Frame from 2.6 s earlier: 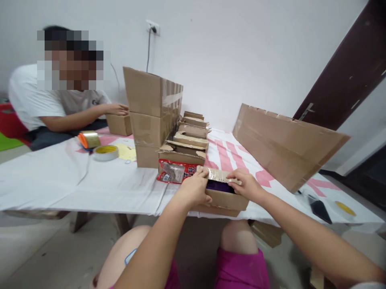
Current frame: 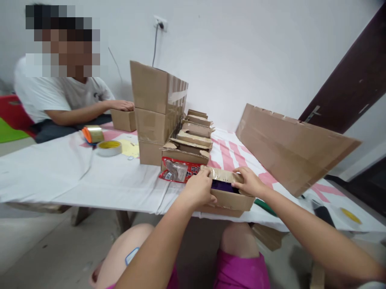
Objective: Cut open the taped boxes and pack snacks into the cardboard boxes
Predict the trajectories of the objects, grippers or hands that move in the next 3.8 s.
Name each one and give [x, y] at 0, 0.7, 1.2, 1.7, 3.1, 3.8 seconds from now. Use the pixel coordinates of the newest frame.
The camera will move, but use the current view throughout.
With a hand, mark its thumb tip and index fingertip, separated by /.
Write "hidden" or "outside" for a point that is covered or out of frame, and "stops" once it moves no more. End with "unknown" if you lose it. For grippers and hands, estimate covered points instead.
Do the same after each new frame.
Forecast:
purple tissue pack: [223, 187] [223, 187] [221, 186] [219, 187] [208, 142] [231, 152]
left hand: [215, 202]/[213, 186] [215, 206]/[212, 189] [213, 205]/[214, 182] [217, 205]/[213, 167] [201, 152]/[193, 139] [214, 165]/[209, 142]
right hand: [233, 184]/[232, 173] [239, 168]/[240, 165] [225, 192]/[220, 181] [228, 190]/[227, 193] [222, 143]/[230, 129] [239, 152]/[234, 143]

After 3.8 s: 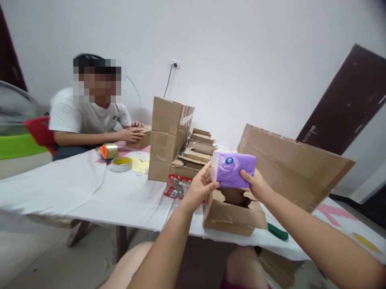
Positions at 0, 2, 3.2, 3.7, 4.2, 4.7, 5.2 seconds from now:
small cardboard box: [233, 212] [200, 212] [193, 204] [194, 203] [195, 203] [196, 201] [193, 202]
purple tissue pack: [233, 170] hidden [245, 225] [247, 218] [242, 221] stops
left hand: [219, 182]/[214, 160] [179, 189]/[173, 168] [167, 173]/[170, 170] [172, 174]/[172, 170] [179, 177]/[175, 168] [179, 175]/[177, 170] [160, 174]/[156, 167]

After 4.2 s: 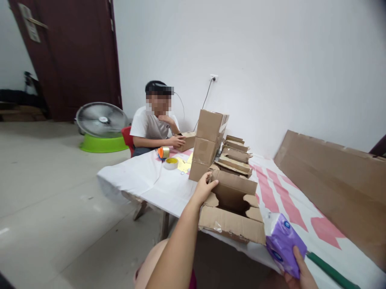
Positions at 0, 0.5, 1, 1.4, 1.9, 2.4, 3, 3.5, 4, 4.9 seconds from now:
small cardboard box: [232, 209] [232, 207] [233, 208] [233, 208] [231, 201] [230, 197] [232, 186] [233, 180] [233, 176] [233, 176]
purple tissue pack: [285, 245] [285, 245] [284, 245] [284, 243] [286, 246] [280, 245] [279, 245] hidden hidden [223, 196]
left hand: [218, 180]/[214, 172] [218, 179]/[215, 173] [206, 175]/[201, 169] outside/[255, 287] unknown

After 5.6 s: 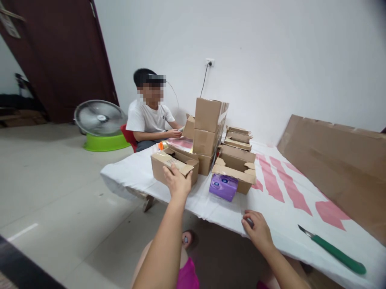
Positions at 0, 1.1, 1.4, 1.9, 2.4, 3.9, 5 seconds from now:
taped cardboard box with printed text: [174, 167] [172, 170] [174, 170] [198, 206] [260, 213] stops
left hand: [190, 171]/[172, 164] [169, 169]/[170, 165] [161, 169]/[158, 168] [146, 168]/[144, 168] [245, 197]/[245, 191] [226, 181]/[229, 182] [275, 230]/[277, 208]
right hand: [244, 220]/[243, 220] [183, 182]/[185, 165] [182, 184]/[187, 165] [223, 225]/[219, 196] [292, 234]/[279, 203] [263, 222]/[257, 203] [284, 219]/[276, 211]

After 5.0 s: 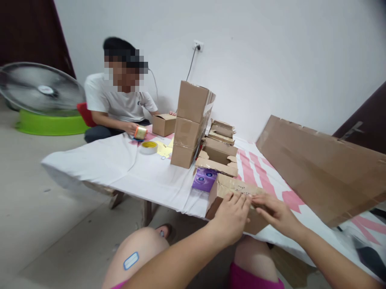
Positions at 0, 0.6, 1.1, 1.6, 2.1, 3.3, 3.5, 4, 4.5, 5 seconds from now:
green-handled knife: hidden [284, 219] [242, 185] [247, 192] [282, 199] [262, 192] [256, 190] [257, 191] [261, 190] [286, 226]
left hand: [251, 219]/[254, 199] [249, 219]/[249, 200] [249, 217]/[250, 200] [249, 220]/[249, 200] [249, 220]/[251, 201] [229, 184]/[230, 184] [229, 184]/[230, 184] [230, 184]/[232, 184] [230, 184]/[233, 185] [237, 184]/[232, 196]
right hand: [259, 209]/[253, 201] [288, 223]/[281, 214] [243, 183]/[235, 177] [249, 194]/[240, 189] [280, 201]/[270, 195] [254, 191]/[252, 188] [248, 190]/[248, 187] [250, 190]/[247, 185] [255, 186]/[253, 189] [276, 224]/[272, 223]

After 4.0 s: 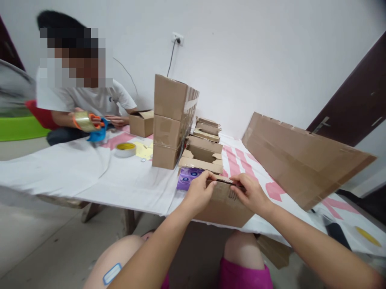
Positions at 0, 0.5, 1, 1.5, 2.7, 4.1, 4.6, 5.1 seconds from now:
green-handled knife: [240, 186] [243, 185] [267, 217] [274, 218] [274, 218] [274, 218] hidden hidden
left hand: [214, 182]/[215, 182] [214, 183]/[216, 182] [220, 182]/[216, 194] [215, 205]/[222, 183] [218, 210]/[220, 188] [220, 193]/[214, 168] [220, 195]/[215, 167] [219, 211]/[215, 168]
right hand: [233, 187]/[231, 182] [237, 182]/[235, 185] [257, 216]/[254, 216] [260, 288]/[252, 272] [228, 184]/[230, 188] outside [239, 198]/[232, 199] [223, 208]/[214, 192]

